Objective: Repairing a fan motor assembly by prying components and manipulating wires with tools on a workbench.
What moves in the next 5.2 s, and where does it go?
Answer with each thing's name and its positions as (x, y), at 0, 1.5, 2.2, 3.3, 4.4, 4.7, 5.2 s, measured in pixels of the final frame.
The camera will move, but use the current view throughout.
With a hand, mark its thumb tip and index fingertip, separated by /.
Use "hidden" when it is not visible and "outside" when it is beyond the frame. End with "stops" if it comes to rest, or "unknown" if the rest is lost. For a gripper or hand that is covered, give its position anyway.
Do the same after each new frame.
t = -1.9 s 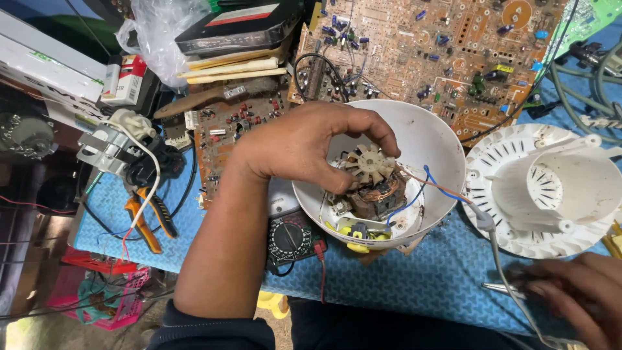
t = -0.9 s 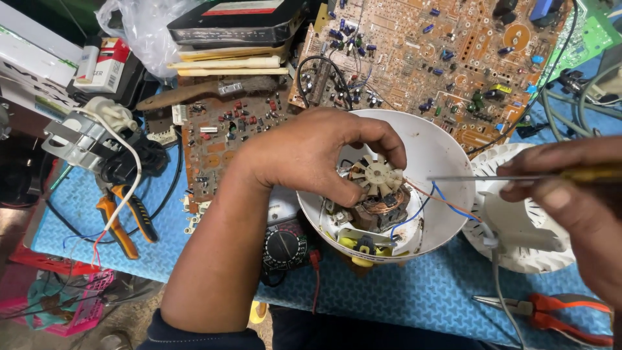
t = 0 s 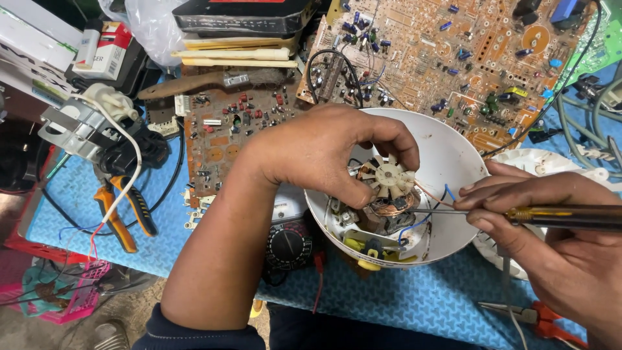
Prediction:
screwdriver with amber and black handle: (530, 215) (530, 217) (523, 237) (511, 245) (506, 240) (503, 243) (505, 233)
right hand: (479, 211)/(485, 204) (481, 212)/(484, 206) (476, 233)/(485, 220) (467, 239)/(482, 230) (463, 234)/(479, 226) (464, 236)/(474, 227) (456, 229)/(469, 215)

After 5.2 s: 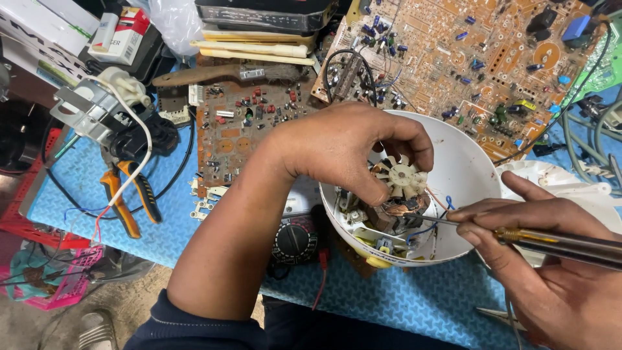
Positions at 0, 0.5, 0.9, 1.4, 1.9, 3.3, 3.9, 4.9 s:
right hand: (470, 230)/(483, 217) (459, 228)/(447, 210) (458, 227)/(449, 207) (456, 227)/(452, 212) (457, 228)/(447, 217) (465, 224)/(455, 211) (459, 232)/(447, 217) (447, 221)/(438, 214)

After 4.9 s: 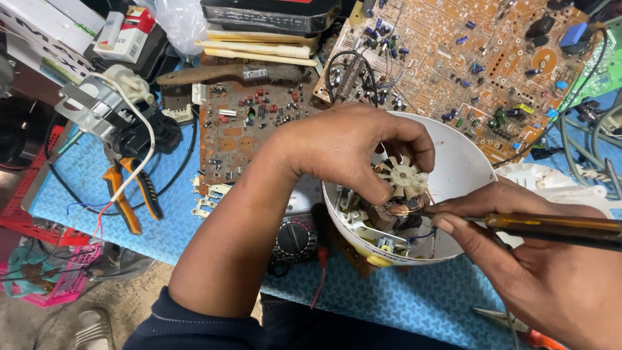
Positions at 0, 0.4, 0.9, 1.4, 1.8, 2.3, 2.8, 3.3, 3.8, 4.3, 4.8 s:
screwdriver with amber and black handle: (515, 224) (521, 230) (529, 226) (528, 233) (525, 236) (527, 213) (536, 239) (519, 245) (515, 245) (514, 244) (525, 229)
left hand: (384, 200)/(426, 168) (386, 201)/(426, 167) (382, 196)/(425, 168) (383, 198)/(425, 167) (381, 198)/(424, 168) (393, 204)/(432, 169) (387, 198)/(429, 169) (387, 199)/(430, 168) (388, 200)/(430, 168) (395, 202)/(433, 168) (404, 205)/(438, 167)
right hand: (445, 219)/(436, 213) (453, 220)/(445, 211) (461, 215)/(460, 209) (460, 218)/(451, 205) (459, 223)/(449, 205) (458, 217)/(458, 209) (471, 225)/(464, 214) (458, 234)/(450, 221) (456, 238)/(445, 221) (456, 237)/(446, 220) (461, 223)/(453, 214)

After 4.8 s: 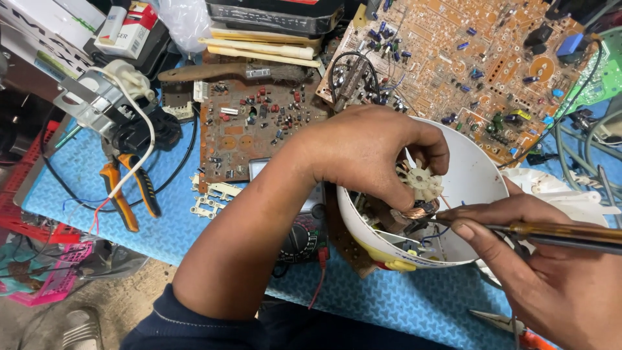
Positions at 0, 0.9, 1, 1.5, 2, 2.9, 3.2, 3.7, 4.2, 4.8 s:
screwdriver with amber and black handle: (527, 231) (532, 244) (532, 243) (532, 253) (545, 246) (533, 249) (532, 250) (533, 220) (534, 233) (533, 239)
right hand: (464, 224)/(456, 215) (470, 230)/(467, 221) (469, 233)/(464, 222) (474, 242)/(464, 231) (479, 224)/(476, 216) (471, 239)/(461, 223) (469, 238)/(460, 218) (470, 218)/(467, 227) (471, 222)/(467, 213) (471, 226)/(468, 212)

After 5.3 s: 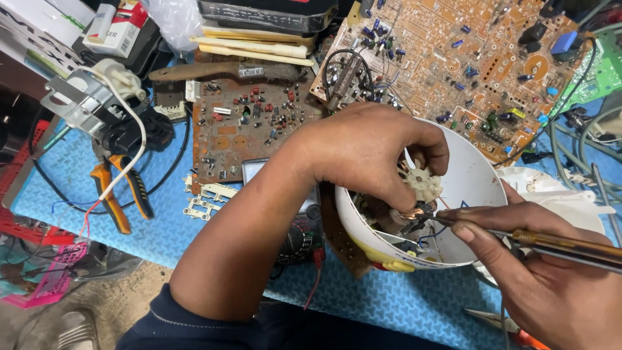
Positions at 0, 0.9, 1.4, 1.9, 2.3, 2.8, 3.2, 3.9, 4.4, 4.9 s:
fan motor assembly in white housing: (420, 196) (420, 197) (421, 197) (412, 194) (410, 206) (415, 221) (415, 223) (410, 219) (409, 212) (407, 209)
screwdriver with amber and black handle: (528, 239) (527, 242) (541, 239) (590, 284) (551, 294) (571, 281) (545, 258) (546, 298) (540, 270) (524, 254)
left hand: (407, 207)/(441, 169) (408, 207)/(440, 169) (408, 207)/(441, 169) (386, 205)/(426, 169) (384, 228)/(422, 185) (381, 239)/(433, 205) (380, 241)/(434, 213) (390, 240)/(430, 207) (377, 228)/(423, 191) (377, 221)/(420, 186)
right hand: (466, 225)/(463, 210) (464, 230)/(460, 211) (485, 222)/(480, 215) (516, 258)/(532, 226) (488, 263)/(504, 235) (520, 240)/(529, 227) (507, 217)/(507, 211) (489, 273)/(491, 251) (475, 246)/(493, 243) (468, 241)/(469, 227)

